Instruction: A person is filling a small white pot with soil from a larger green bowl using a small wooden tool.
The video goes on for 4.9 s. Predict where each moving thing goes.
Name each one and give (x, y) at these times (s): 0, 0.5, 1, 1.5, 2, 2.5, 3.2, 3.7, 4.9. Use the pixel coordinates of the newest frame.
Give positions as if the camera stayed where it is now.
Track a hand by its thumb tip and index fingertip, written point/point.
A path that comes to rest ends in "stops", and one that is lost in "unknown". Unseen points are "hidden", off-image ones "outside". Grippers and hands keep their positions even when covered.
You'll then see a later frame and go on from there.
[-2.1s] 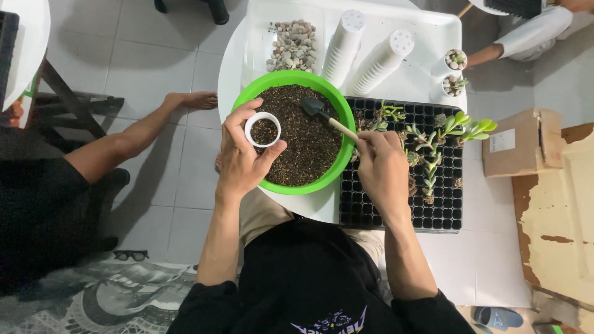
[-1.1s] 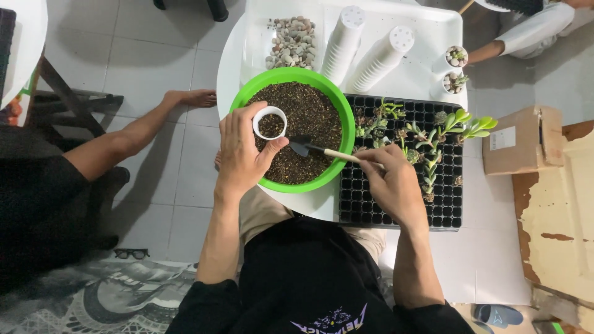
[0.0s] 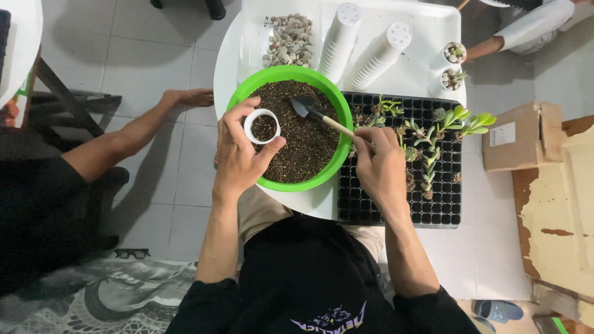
small white pot: (262, 127) (262, 126) (273, 128) (280, 140) (279, 138) (280, 135) (276, 138) (281, 143) (282, 141)
small trowel with wooden handle: (329, 122) (320, 131) (347, 125) (348, 128) (339, 135) (327, 138) (355, 130) (335, 148) (341, 141)
left hand: (285, 141)/(253, 114) (285, 141)/(252, 114) (295, 146)/(270, 113) (297, 156)/(276, 126) (296, 153)/(274, 124) (298, 151)/(275, 120) (296, 154)/(269, 126) (296, 157)/(277, 126) (297, 157)/(278, 123)
right hand: (358, 140)/(355, 133) (351, 144)/(349, 140) (378, 144)/(376, 135) (377, 145)/(375, 139) (368, 149)/(364, 143) (357, 151)/(352, 146) (388, 145)/(384, 137) (374, 151)/(364, 147) (379, 152)/(374, 147)

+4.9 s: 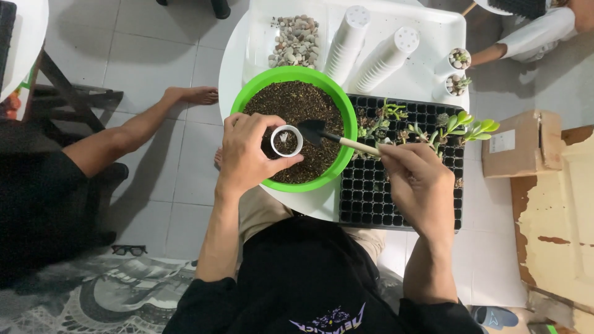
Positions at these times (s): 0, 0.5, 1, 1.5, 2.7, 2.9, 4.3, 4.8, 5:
small white pot: (287, 141) (286, 141) (286, 141) (286, 139) (286, 138) (277, 134) (267, 134) stops
small trowel with wooden handle: (346, 142) (334, 148) (329, 146) (331, 147) (342, 127) (338, 130) (329, 101) (332, 119) (324, 135)
small pale pebble: (284, 137) (284, 135) hidden hidden (279, 113) (279, 113) (282, 89) stops
left hand: (301, 158)/(284, 123) (300, 158)/(277, 131) (301, 157)/(284, 136) (299, 156)/(272, 122) (300, 153)/(269, 109) (293, 149)/(259, 110) (279, 150)/(252, 109) stops
right hand: (384, 154)/(378, 149) (371, 155)/(364, 151) (365, 153)/(358, 148) (365, 157)/(358, 152) (373, 148)/(369, 139) (370, 146)/(364, 136) (366, 113)/(353, 109) (363, 137)/(355, 130) (355, 151)/(350, 145)

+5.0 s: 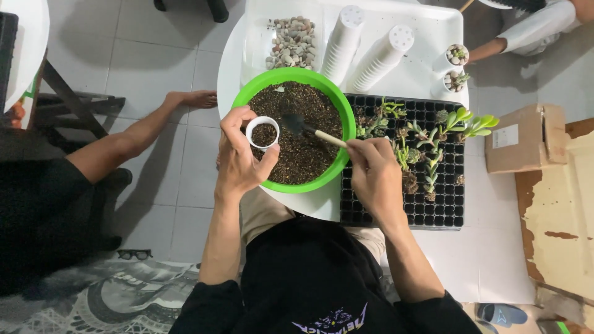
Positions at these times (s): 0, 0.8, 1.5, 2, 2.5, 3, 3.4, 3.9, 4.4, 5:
small white pot: (263, 133) (275, 135) (281, 138) stops
small trowel with wooden handle: (322, 135) (350, 133) (326, 138) (338, 131) (325, 141) (339, 130) (330, 140) (334, 137) (339, 134) (333, 143)
left hand: (276, 148)/(248, 110) (287, 152)/(257, 110) (295, 152)/(274, 103) (282, 146)/(271, 120) (253, 128)/(261, 100) (293, 156)/(263, 96) (291, 155)/(266, 96) stops
right hand: (353, 150)/(348, 145) (380, 152)/(378, 144) (355, 149)/(351, 145) (370, 146)/(364, 139) (361, 153)/(354, 147) (370, 151)/(367, 142) (361, 156)/(356, 148) (366, 155)/(360, 147) (369, 153)/(364, 144) (363, 163)/(358, 150)

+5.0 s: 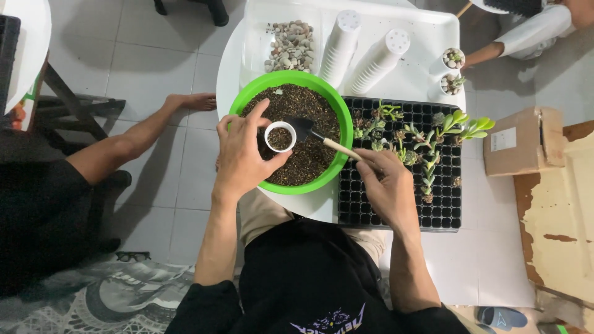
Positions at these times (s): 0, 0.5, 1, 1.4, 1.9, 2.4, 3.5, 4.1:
small trowel with wooden handle: (330, 144) (339, 136) (336, 138) (335, 140) (327, 146) (338, 138) (356, 143) (340, 153)
left hand: (288, 152)/(266, 100) (293, 151)/(269, 108) (298, 157)/(267, 127) (297, 156)/(271, 126) (285, 152)/(273, 112) (289, 152)/(270, 114) (294, 155)/(276, 120) (290, 150)/(272, 119)
right hand: (360, 164)/(356, 151) (365, 161)/(362, 149) (361, 166)/(359, 153) (361, 166)/(358, 153) (354, 166)/(350, 153) (363, 164)/(364, 146) (381, 162)/(381, 153) (362, 170)/(362, 162)

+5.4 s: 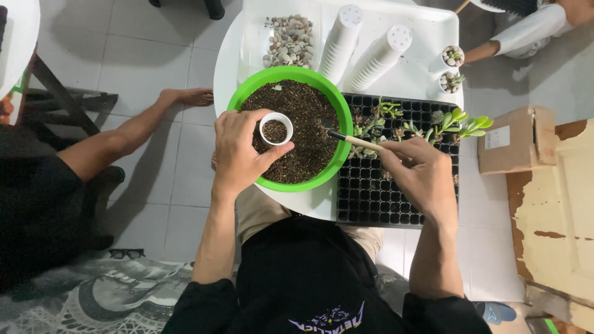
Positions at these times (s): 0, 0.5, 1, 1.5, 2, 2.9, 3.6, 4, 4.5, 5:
small white pot: (276, 129) (280, 135) (281, 132) (281, 130) (278, 130) (262, 124) (263, 120) (277, 133) (283, 132) (284, 130)
small trowel with wooden handle: (353, 140) (331, 132) (334, 121) (339, 125) (332, 137) (332, 157) (321, 150) (346, 136) (333, 142) (334, 142)
left hand: (293, 147)/(272, 115) (297, 154)/(279, 119) (295, 153)/(273, 118) (292, 147)/(274, 114) (287, 146)/(274, 112) (284, 133)/(263, 102) (282, 132)/(255, 96) (294, 148)/(276, 106) (294, 149)/(269, 103) (292, 147)/(270, 102)
right hand: (378, 150)/(375, 145) (364, 130)/(363, 128) (365, 132)/(365, 117) (369, 146)/(364, 138) (363, 157)/(356, 145) (363, 171)/(356, 161) (350, 166)/(343, 158) (372, 161)/(369, 153) (361, 164)/(354, 153) (364, 163)/(357, 153)

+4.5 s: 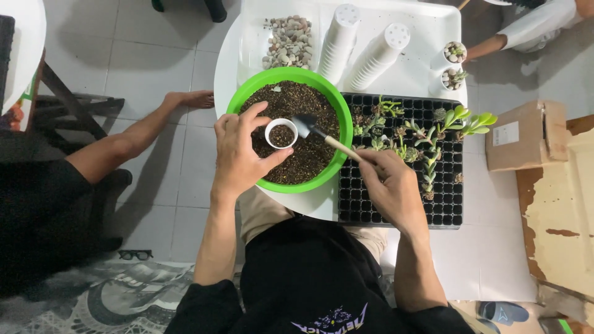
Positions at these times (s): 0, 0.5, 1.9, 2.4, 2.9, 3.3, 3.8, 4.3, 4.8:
small trowel with wooden handle: (332, 142) (333, 143) (339, 137) (325, 144) (320, 146) (341, 139) (334, 136) (330, 136) (345, 129)
left hand: (293, 150)/(267, 104) (291, 148)/(268, 104) (284, 148)/(267, 116) (286, 151)/(272, 121) (289, 146)/(269, 116) (291, 151)/(269, 121) (295, 155)/(270, 124) (291, 153)/(272, 124) (291, 151)/(277, 116)
right hand: (361, 164)/(354, 153) (363, 163)/(356, 153) (363, 155)/(361, 147) (348, 160)/(346, 153) (346, 161)/(341, 153) (370, 153)/(365, 145) (368, 143)/(363, 139) (364, 142)/(358, 137) (378, 141)/(375, 132)

